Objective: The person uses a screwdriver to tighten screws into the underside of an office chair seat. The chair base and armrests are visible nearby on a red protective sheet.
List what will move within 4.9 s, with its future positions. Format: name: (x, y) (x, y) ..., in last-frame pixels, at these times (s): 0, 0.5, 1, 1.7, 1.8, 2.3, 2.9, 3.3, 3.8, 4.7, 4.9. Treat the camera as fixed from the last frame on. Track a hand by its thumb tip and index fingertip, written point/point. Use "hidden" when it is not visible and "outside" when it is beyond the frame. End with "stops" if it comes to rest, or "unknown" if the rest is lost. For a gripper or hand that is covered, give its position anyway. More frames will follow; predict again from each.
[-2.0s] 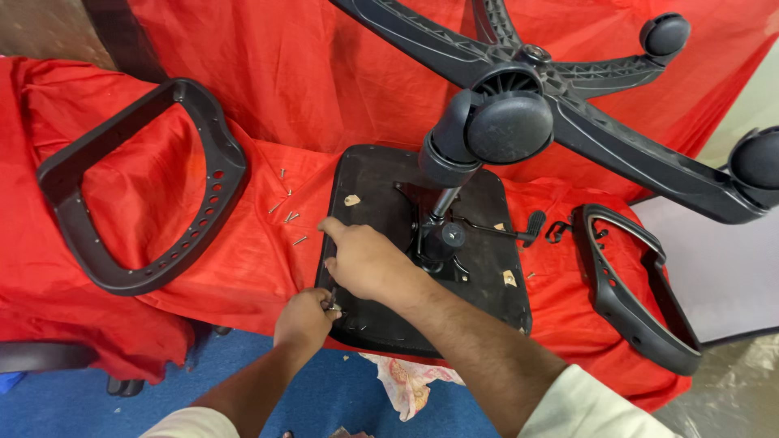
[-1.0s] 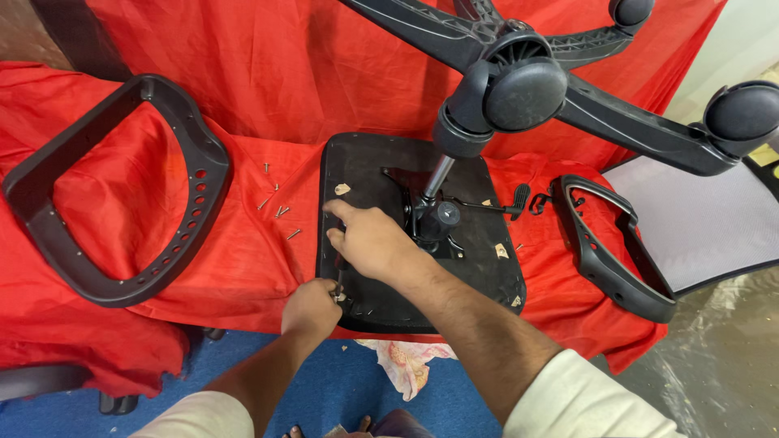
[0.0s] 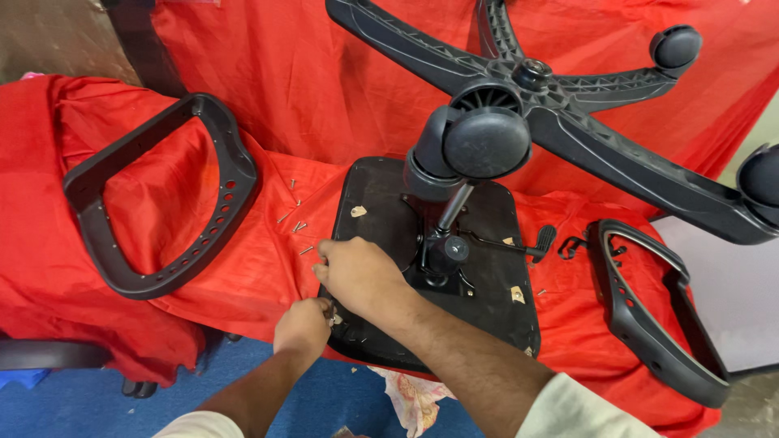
screwdriver: (328, 291) (334, 290) (339, 288) (342, 272) (341, 269) (342, 269) (337, 288) (333, 298) hidden hidden hidden
left hand: (328, 318)/(331, 317) (333, 313)/(332, 312) (334, 313)/(325, 308) (332, 306)/(329, 299) (331, 306)/(330, 303) (339, 310)/(335, 307) (333, 311)/(330, 308) (326, 311)/(331, 308) (330, 313)/(326, 311) stops
right hand: (319, 270)/(330, 264) (324, 272)/(332, 257) (331, 263)/(332, 241) (335, 254)/(348, 238) (332, 248)/(335, 234) (335, 251)/(340, 228) (327, 269)/(334, 253) (319, 271)/(310, 237) (324, 267)/(318, 241) (325, 283)/(327, 254) (317, 274)/(319, 263)

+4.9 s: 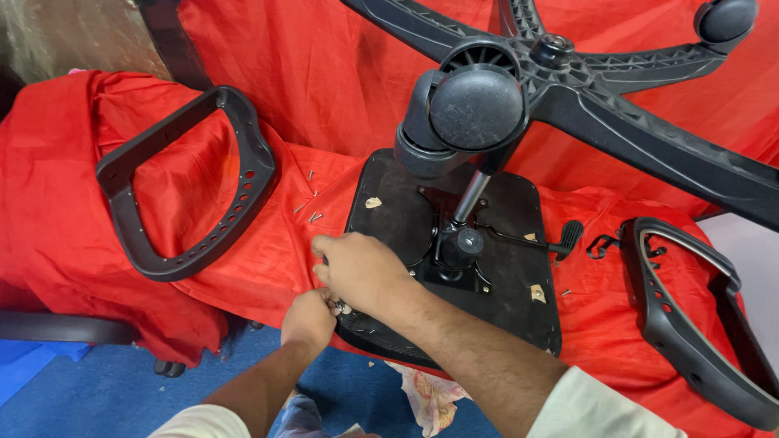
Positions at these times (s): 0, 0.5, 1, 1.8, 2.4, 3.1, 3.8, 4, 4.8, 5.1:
left hand: (329, 308)/(335, 303) (345, 317)/(339, 312) (333, 313)/(335, 314) (341, 320)/(340, 300) (342, 316)/(345, 309) (335, 310)/(343, 304) (340, 316)/(344, 308) stops
right hand: (321, 270)/(325, 259) (327, 273)/(325, 239) (326, 275)/(331, 249) (334, 267)/(344, 245) (330, 266)/(339, 245) (319, 265)/(341, 264) (316, 265)/(338, 256) (320, 256)/(333, 244) (326, 276)/(345, 262) (325, 272)/(337, 263)

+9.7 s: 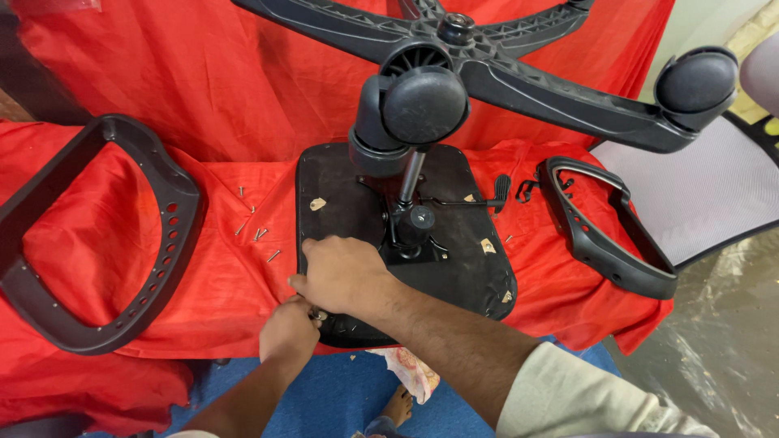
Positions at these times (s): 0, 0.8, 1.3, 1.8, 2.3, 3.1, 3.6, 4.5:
screwdriver: hidden hidden (315, 303) (321, 293) (322, 276) (315, 277) (320, 272) hidden
small metal screw: (320, 315) (321, 313) (323, 313) (328, 305) (322, 299) (326, 296) (327, 289) (323, 313)
left hand: (314, 320)/(312, 312) (323, 321)/(314, 313) (319, 317)/(317, 316) (304, 332)/(323, 303) (322, 311)/(316, 288) (329, 294)/(323, 284) (325, 294)/(328, 285) (320, 308)/(323, 306)
right hand: (300, 283)/(321, 266) (301, 274)/(302, 262) (303, 280)/(307, 259) (312, 276)/(308, 251) (314, 257)/(323, 241) (315, 271)/(307, 252) (320, 274)/(305, 253) (294, 296)/(287, 260)

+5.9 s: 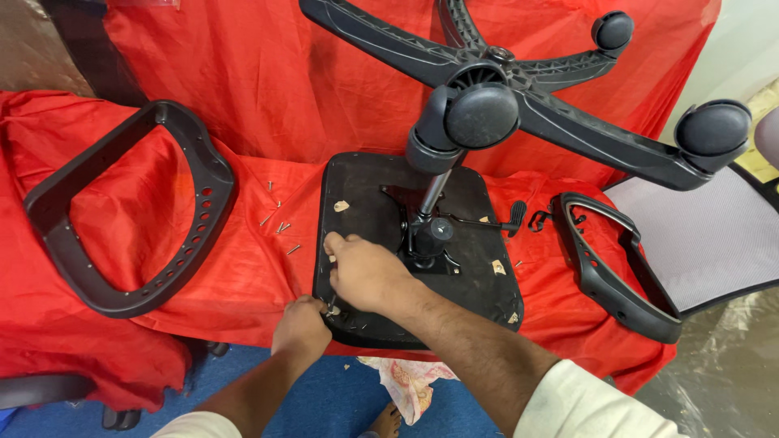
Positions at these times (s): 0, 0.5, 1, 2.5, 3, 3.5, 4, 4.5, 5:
screwdriver: (335, 294) (333, 292) (336, 291) hidden hidden (352, 290) (338, 297) (332, 299) hidden
left hand: (314, 325)/(324, 310) (308, 338)/(332, 309) (316, 341)/(329, 310) (322, 336)/(329, 304) (326, 341)/(325, 306) (316, 337)/(331, 304) (303, 350)/(327, 317) (326, 331)/(328, 319) (325, 322)/(329, 322)
right hand: (333, 272)/(332, 251) (327, 268)/(330, 249) (330, 270)/(336, 256) (334, 273)/(328, 253) (345, 263)/(339, 249) (349, 276)/(344, 253) (332, 282)/(341, 265) (329, 281)/(336, 269) (325, 282)/(333, 269)

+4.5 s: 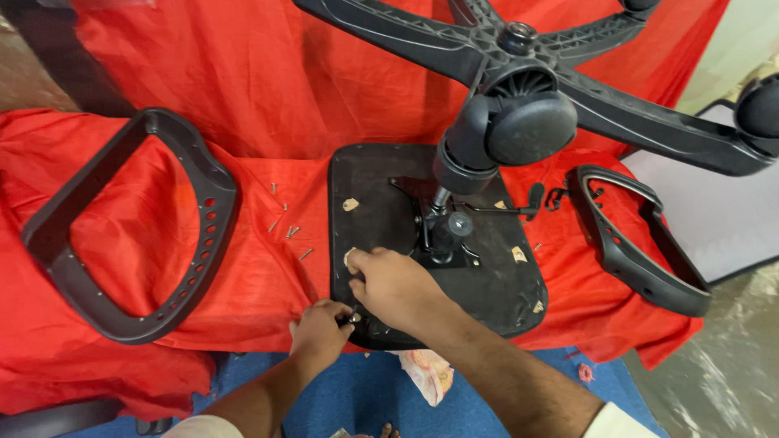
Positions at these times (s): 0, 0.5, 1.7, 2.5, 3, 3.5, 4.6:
right hand: (354, 286)/(359, 273) (350, 287)/(356, 272) (354, 300)/(362, 278) (350, 298)/(344, 272) (342, 299)/(346, 272) (350, 300)/(345, 269) (352, 298)/(354, 278)

